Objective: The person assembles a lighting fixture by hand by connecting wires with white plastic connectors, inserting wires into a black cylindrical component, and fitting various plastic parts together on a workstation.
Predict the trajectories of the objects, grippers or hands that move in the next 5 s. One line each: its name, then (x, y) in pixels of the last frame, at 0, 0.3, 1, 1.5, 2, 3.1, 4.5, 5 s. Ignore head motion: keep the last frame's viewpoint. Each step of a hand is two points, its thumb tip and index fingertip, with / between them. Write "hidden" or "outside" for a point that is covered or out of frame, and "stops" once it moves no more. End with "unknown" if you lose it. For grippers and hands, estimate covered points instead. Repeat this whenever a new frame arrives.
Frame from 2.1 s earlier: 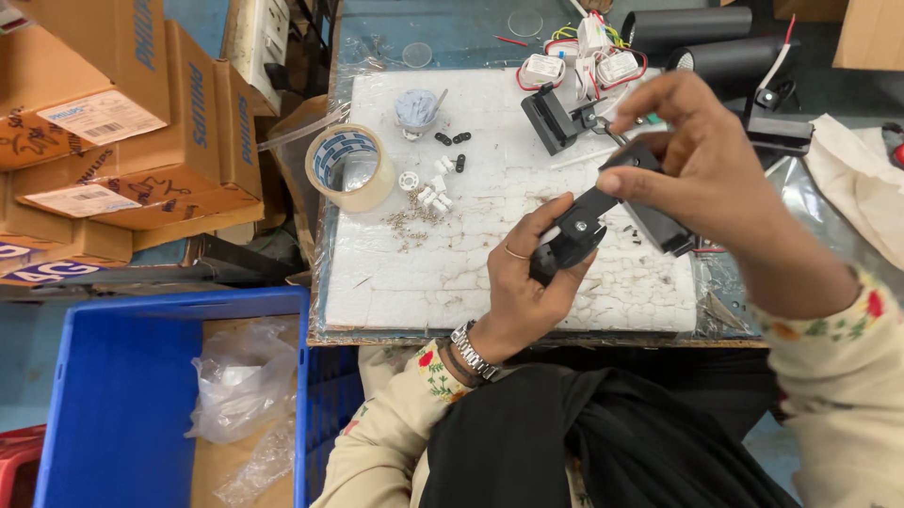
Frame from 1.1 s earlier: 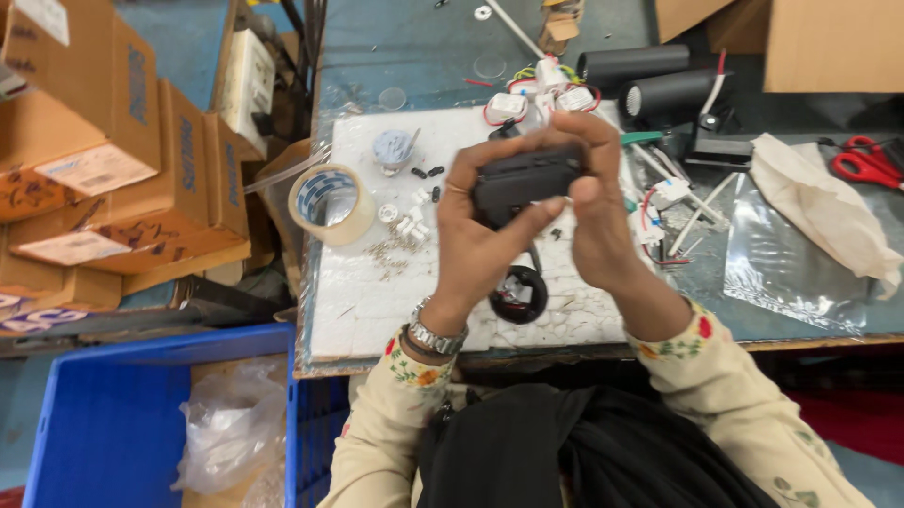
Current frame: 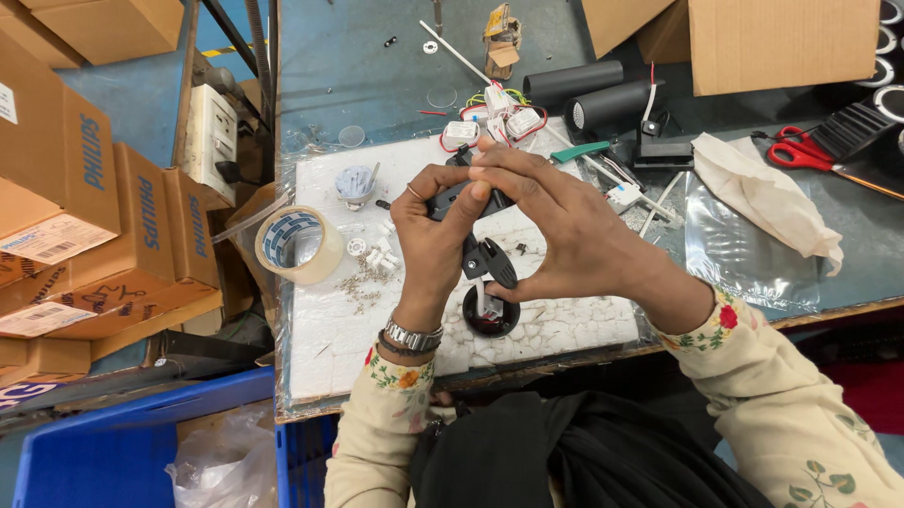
black track adapter with hinged round cap: (473, 214) (469, 211) (492, 215) (487, 216) (502, 207) (554, 222) (582, 233) (516, 227)
black cylindrical lamp housing: (490, 309) (490, 309) (490, 309) (490, 309) (490, 309) (473, 282) (492, 286) (480, 283)
left hand: (481, 188)/(477, 179) (483, 190)/(477, 184) (491, 192)/(494, 188) (477, 186)/(481, 196) (493, 199)/(476, 167) (488, 311)/(467, 291) (503, 269)/(486, 255) (475, 252)/(477, 231)
right hand: (488, 284)/(475, 171) (495, 268)/(474, 178) (503, 254)/(501, 196) (506, 255)/(496, 200) (510, 233)/(520, 187) (559, 251)/(548, 189) (591, 261)/(569, 201) (523, 243)/(501, 186)

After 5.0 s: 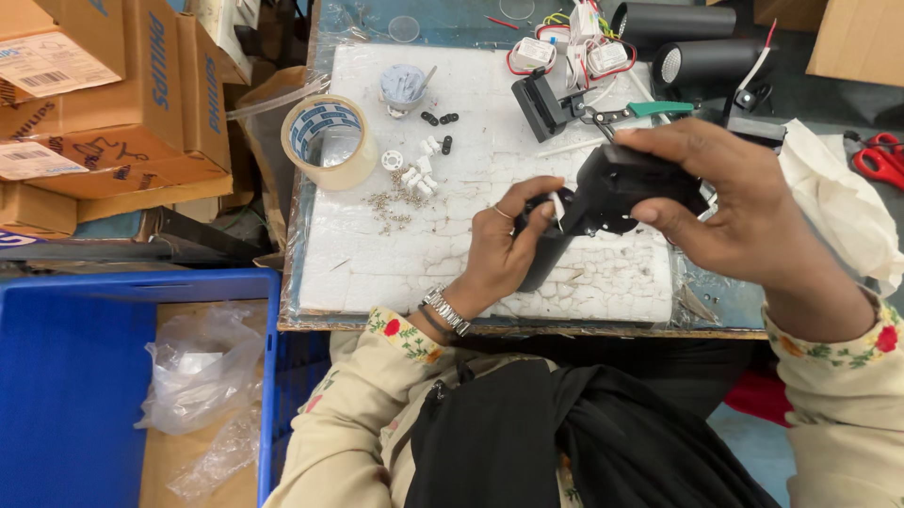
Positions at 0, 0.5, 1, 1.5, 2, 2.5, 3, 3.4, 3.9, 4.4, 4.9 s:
black track adapter with hinged round cap: (631, 188) (673, 181) (680, 188) (670, 208) (632, 210) (616, 223) (619, 240) (632, 245) (646, 245) (658, 269) (652, 270)
black cylindrical lamp housing: (544, 240) (575, 229) (579, 229) (559, 244) (568, 235) (572, 244) (581, 247) (589, 249) (598, 251) (572, 256) (573, 256)
left hand: (550, 205)/(557, 181) (585, 217)/(576, 207) (584, 213)/(577, 205) (606, 274)/(560, 183) (596, 257)/(578, 201) (595, 269)/(587, 211) (597, 280)/(602, 214) (596, 284)/(614, 226) (623, 269)/(608, 212) (621, 281)/(620, 228) (614, 289)/(627, 231)
right hand: (631, 209)/(630, 133) (682, 198)/(686, 136) (684, 212)/(695, 149) (671, 235)/(683, 164) (631, 236)/(620, 166) (631, 248)/(606, 186) (626, 269)/(615, 210) (646, 270)/(637, 215) (643, 276)/(630, 206) (661, 304)/(657, 242) (655, 307)/(656, 236)

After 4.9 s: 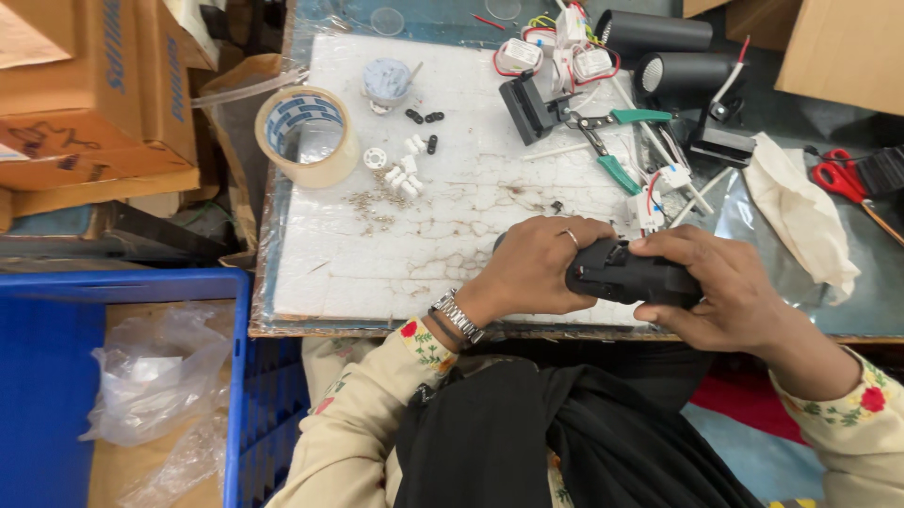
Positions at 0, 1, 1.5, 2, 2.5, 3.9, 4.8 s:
black track adapter with hinged round cap: (636, 275) (624, 241) (619, 245) (629, 251) (629, 258) (625, 252) (617, 229)
black cylindrical lamp housing: (558, 260) (574, 249) (572, 249) (575, 255) (577, 255) (575, 257) (573, 240)
left hand: (596, 292)/(611, 236) (592, 283)/(611, 211) (589, 281)/(606, 217) (602, 286)/(614, 218) (588, 286)/(601, 230) (584, 286)/(597, 234) (576, 275)/(598, 220)
right hand: (637, 311)/(641, 242) (643, 239)/(620, 202) (629, 254)/(617, 206) (664, 255)/(631, 214) (657, 272)/(634, 219) (661, 258)/(631, 217) (645, 221)/(629, 188)

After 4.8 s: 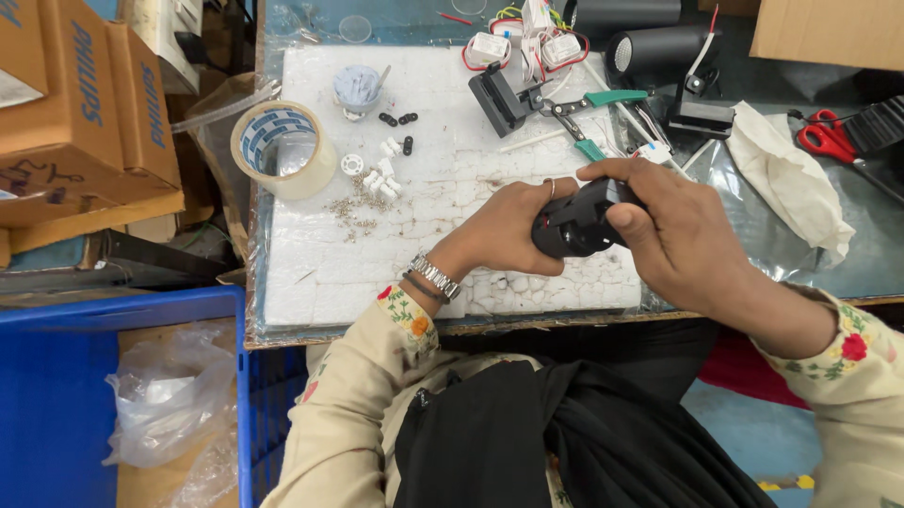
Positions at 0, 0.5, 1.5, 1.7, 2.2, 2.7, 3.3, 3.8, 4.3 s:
black track adapter with hinged round cap: (586, 216) (593, 218) (617, 245) (614, 247) (610, 243) (597, 231) (590, 257) (585, 220) (588, 211)
black cylindrical lamp housing: (552, 230) (553, 230) (562, 250) (561, 250) (558, 251) (558, 245) (558, 254) (551, 228) (556, 225)
left hand: (559, 264)/(576, 208) (563, 264)/(587, 195) (579, 277)/(580, 221) (578, 276)/(579, 219) (572, 281)/(580, 221) (579, 269)/(574, 212) (576, 278)/(580, 224) (558, 260)/(560, 186) (578, 253)/(569, 191)
right hand: (610, 205)/(596, 172) (608, 213)/(594, 176) (653, 247)/(626, 208) (639, 260)/(621, 210) (633, 245)/(614, 203) (611, 225)/(597, 195) (604, 282)/(591, 226) (590, 225)/(572, 171) (586, 208)/(572, 166)

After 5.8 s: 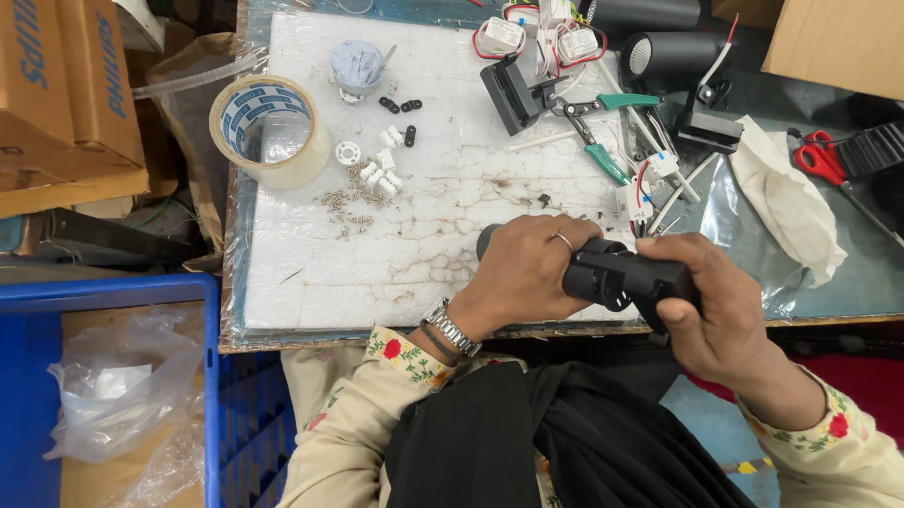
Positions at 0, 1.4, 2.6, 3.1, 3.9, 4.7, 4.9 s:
black track adapter with hinged round cap: (638, 279) (646, 276) (626, 264) (624, 262) (614, 273) (614, 308) (606, 298)
black cylindrical lamp housing: (548, 260) (556, 262) (560, 260) (558, 260) (556, 266) (547, 280) (546, 277)
left hand: (603, 285)/(596, 239) (588, 294)/(596, 237) (581, 289)/(587, 230) (580, 288)/(587, 229) (574, 294)/(584, 235) (586, 320)/(584, 259) (580, 311)/(581, 258)
right hand: (661, 299)/(655, 243) (673, 279)/(655, 233) (642, 266)/(629, 225) (646, 264)/(628, 223) (622, 285)/(618, 241) (632, 343)/(628, 296) (627, 326)/(625, 281)

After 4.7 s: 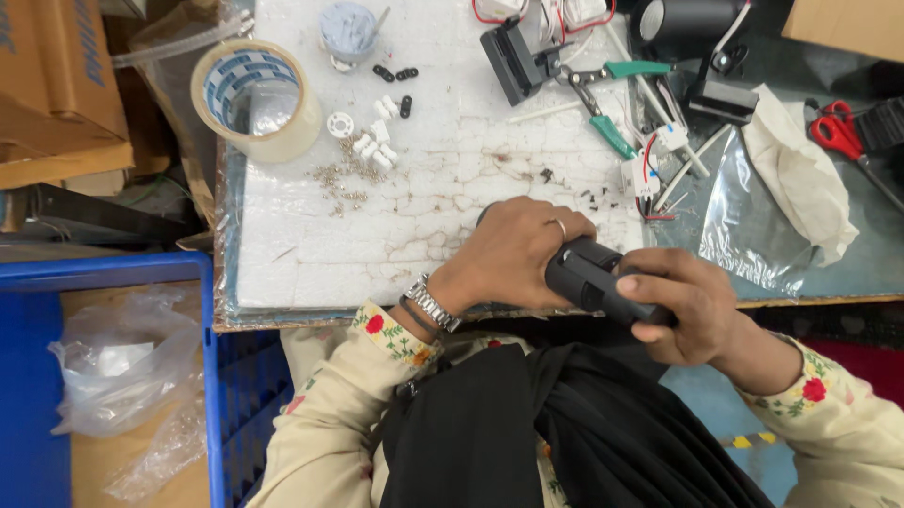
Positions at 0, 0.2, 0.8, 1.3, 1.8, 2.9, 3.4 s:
black track adapter with hinged round cap: (616, 286) (608, 276) (583, 204) (573, 207) (526, 198) (535, 146) (540, 142)
black cylindrical lamp housing: (548, 257) (547, 254) (527, 210) (521, 207) (512, 203) (523, 214) (528, 210)
left hand: (587, 299)/(587, 236) (581, 290)/(584, 235) (569, 239)/(543, 173) (568, 226)/(563, 211) (569, 239)/(566, 195) (549, 228)/(540, 213) (546, 238)/(538, 211)
right hand: (634, 323)/(631, 274) (630, 305)/(629, 258) (582, 208)/(563, 137) (575, 228)/(591, 112) (562, 249)/(526, 236) (595, 129)/(593, 131) (554, 171)/(554, 153)

